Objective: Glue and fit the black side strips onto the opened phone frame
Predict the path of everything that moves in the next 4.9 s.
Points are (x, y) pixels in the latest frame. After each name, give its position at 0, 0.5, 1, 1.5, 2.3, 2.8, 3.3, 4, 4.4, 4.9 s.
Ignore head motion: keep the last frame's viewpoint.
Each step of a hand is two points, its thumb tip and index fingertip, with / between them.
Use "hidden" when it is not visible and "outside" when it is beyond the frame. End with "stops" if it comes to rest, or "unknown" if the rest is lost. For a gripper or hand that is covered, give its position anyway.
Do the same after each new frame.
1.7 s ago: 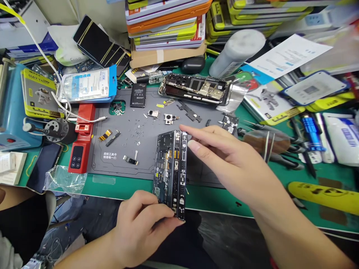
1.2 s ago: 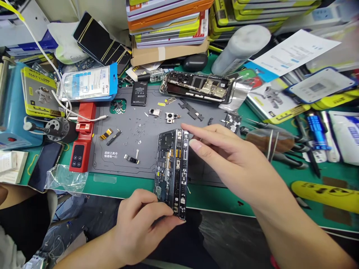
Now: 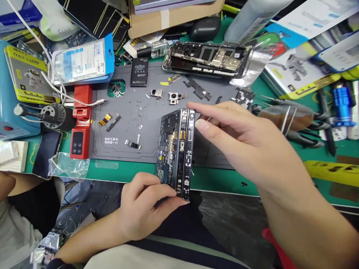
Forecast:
left hand: (185, 196)/(172, 193) (189, 198)/(176, 193) (189, 197)/(175, 193) (188, 198)/(179, 189) (185, 197)/(182, 188) (183, 197)/(181, 189) (183, 197)/(181, 189) (188, 201)/(178, 185) (191, 203)/(177, 179) (193, 202)/(173, 177)

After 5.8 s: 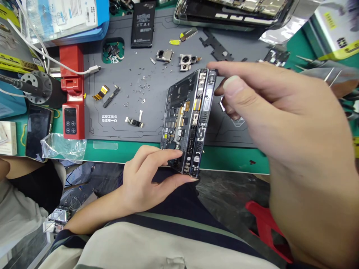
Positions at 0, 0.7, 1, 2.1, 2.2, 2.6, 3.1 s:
black side strip: (203, 124) (203, 124) (203, 125) (203, 124) (203, 124) (203, 124) (198, 132)
opened phone frame: (183, 120) (183, 119) (184, 119) (184, 120) (184, 120) (184, 119) (177, 130)
right hand: (227, 80)/(205, 66) (224, 81)/(207, 66) (223, 82)/(207, 67) (220, 84)/(207, 67) (220, 84)/(208, 66) (222, 84)/(209, 65) (219, 84)/(201, 69)

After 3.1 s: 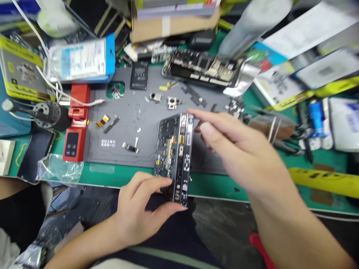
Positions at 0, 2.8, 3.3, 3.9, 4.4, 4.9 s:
black side strip: (187, 160) (159, 154) (172, 155) (175, 153) stops
opened phone frame: (171, 155) (177, 149) stops
left hand: (188, 203)/(169, 180) (152, 125)/(162, 142) (177, 128)/(175, 149) (191, 125)/(172, 146) (186, 126)/(172, 146) (189, 128)/(173, 148)
right hand: (200, 123)/(187, 110) (173, 221)/(169, 237) (167, 211)/(159, 239) (165, 203)/(158, 234) (176, 205)/(197, 214) (171, 195)/(190, 198)

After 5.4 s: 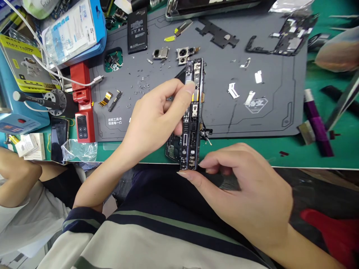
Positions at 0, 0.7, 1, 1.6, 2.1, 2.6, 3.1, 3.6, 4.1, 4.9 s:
left hand: (196, 84)/(180, 113) (196, 84)/(174, 113) (195, 84)/(172, 114) (194, 84)/(173, 112) (193, 83)/(173, 113) (193, 83)/(175, 111) (195, 83)/(174, 112) (198, 80)/(173, 113) (196, 81)/(173, 113) (198, 79)/(170, 114)

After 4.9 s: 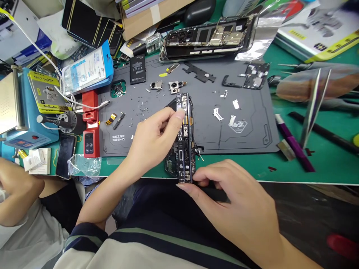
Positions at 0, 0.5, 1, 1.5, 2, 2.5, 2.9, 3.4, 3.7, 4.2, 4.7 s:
black side strip: (181, 140) (179, 141) (179, 142) (178, 142) (178, 142) (177, 143) (177, 143) (176, 143) (172, 150) (189, 153) (206, 150)
left hand: (188, 109)/(168, 134) (189, 109)/(167, 134) (185, 109)/(165, 135) (172, 109)/(167, 136) (171, 112)/(166, 137) (173, 119)/(164, 145) (177, 131)/(167, 151) (179, 137)/(169, 152) (174, 143)/(163, 160) (189, 174)/(174, 187) (196, 188)/(182, 173)
right hand: (180, 176)/(194, 183) (180, 177)/(194, 183) (180, 177)/(193, 182) (182, 178)/(193, 184) (182, 178)/(193, 184) (182, 178)/(192, 183) (182, 177)/(192, 183) (181, 177)/(192, 182) (212, 177)/(220, 174) (246, 86)/(219, 105) (214, 87)/(216, 104)

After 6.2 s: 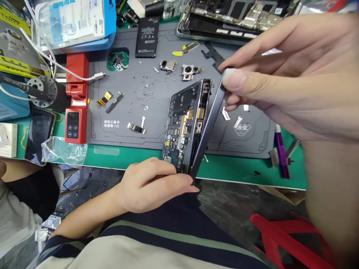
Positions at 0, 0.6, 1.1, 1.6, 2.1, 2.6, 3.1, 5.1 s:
black side strip: (209, 126) (197, 128) (196, 122) (197, 120) stops
opened phone frame: (185, 129) (179, 130) (178, 127) (179, 126) (179, 125) (178, 128) (177, 127) (180, 122)
left hand: (193, 189)/(188, 179) (190, 184)/(191, 170) (191, 182)/(191, 170) (192, 185)/(191, 167) (193, 178)/(192, 167) (193, 177)/(194, 164) (191, 180)/(194, 165) (189, 176)/(191, 175)
right hand: (214, 84)/(222, 69) (203, 77)/(201, 80) (196, 80)/(196, 82) (194, 81)/(192, 82) (192, 80)/(192, 84) (193, 82)/(182, 88) (186, 93)/(180, 87) (195, 77)/(183, 86)

